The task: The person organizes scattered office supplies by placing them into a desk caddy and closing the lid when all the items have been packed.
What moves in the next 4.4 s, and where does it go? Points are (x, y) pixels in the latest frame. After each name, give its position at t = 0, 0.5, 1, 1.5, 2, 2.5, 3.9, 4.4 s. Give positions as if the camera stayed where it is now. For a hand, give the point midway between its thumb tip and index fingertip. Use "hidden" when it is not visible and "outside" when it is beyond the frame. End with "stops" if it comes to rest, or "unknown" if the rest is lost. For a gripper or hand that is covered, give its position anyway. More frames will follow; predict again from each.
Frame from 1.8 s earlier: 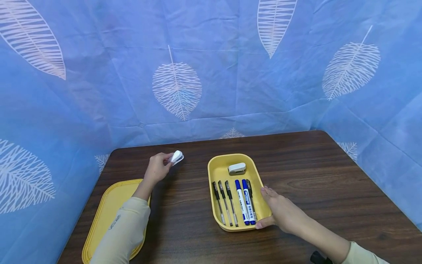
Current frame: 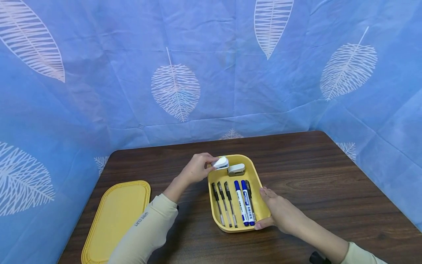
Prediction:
small white stapler: (222, 163) (222, 171) (225, 176) stops
left hand: (223, 163) (224, 170) (228, 175) (230, 176) (232, 176) (232, 178) (231, 171) (227, 164)

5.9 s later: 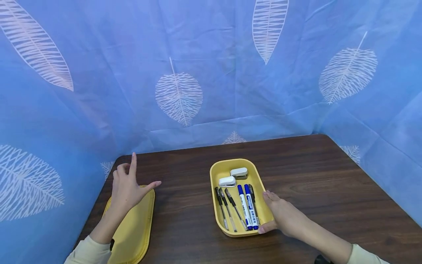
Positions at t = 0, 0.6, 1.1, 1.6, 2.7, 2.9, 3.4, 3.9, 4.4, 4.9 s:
yellow plastic lid: (128, 224) (128, 224) (128, 224) (126, 223) (133, 221) (140, 220) (147, 216) (150, 205) (162, 200) (169, 193)
left hand: (151, 167) (123, 218) (127, 235) (125, 233) (120, 228) (126, 226) (139, 218) (162, 212) (178, 203) (187, 198)

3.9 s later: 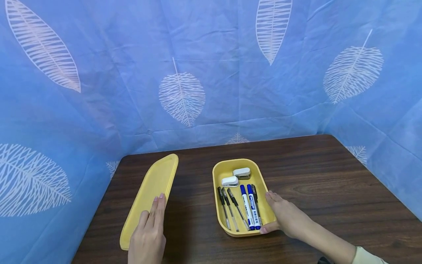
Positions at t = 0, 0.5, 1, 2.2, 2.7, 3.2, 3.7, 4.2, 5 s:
yellow plastic lid: (150, 201) (162, 196) (169, 188) (200, 183) (201, 183) (199, 183) (201, 188) (222, 179) (241, 190)
left hand: (163, 210) (179, 201) (187, 196) (222, 194) (227, 192) (229, 192) (234, 196) (212, 195) (227, 215)
right hand: (267, 213) (268, 213) (267, 213) (232, 187) (233, 185) (234, 180) (236, 179) (257, 169) (271, 178)

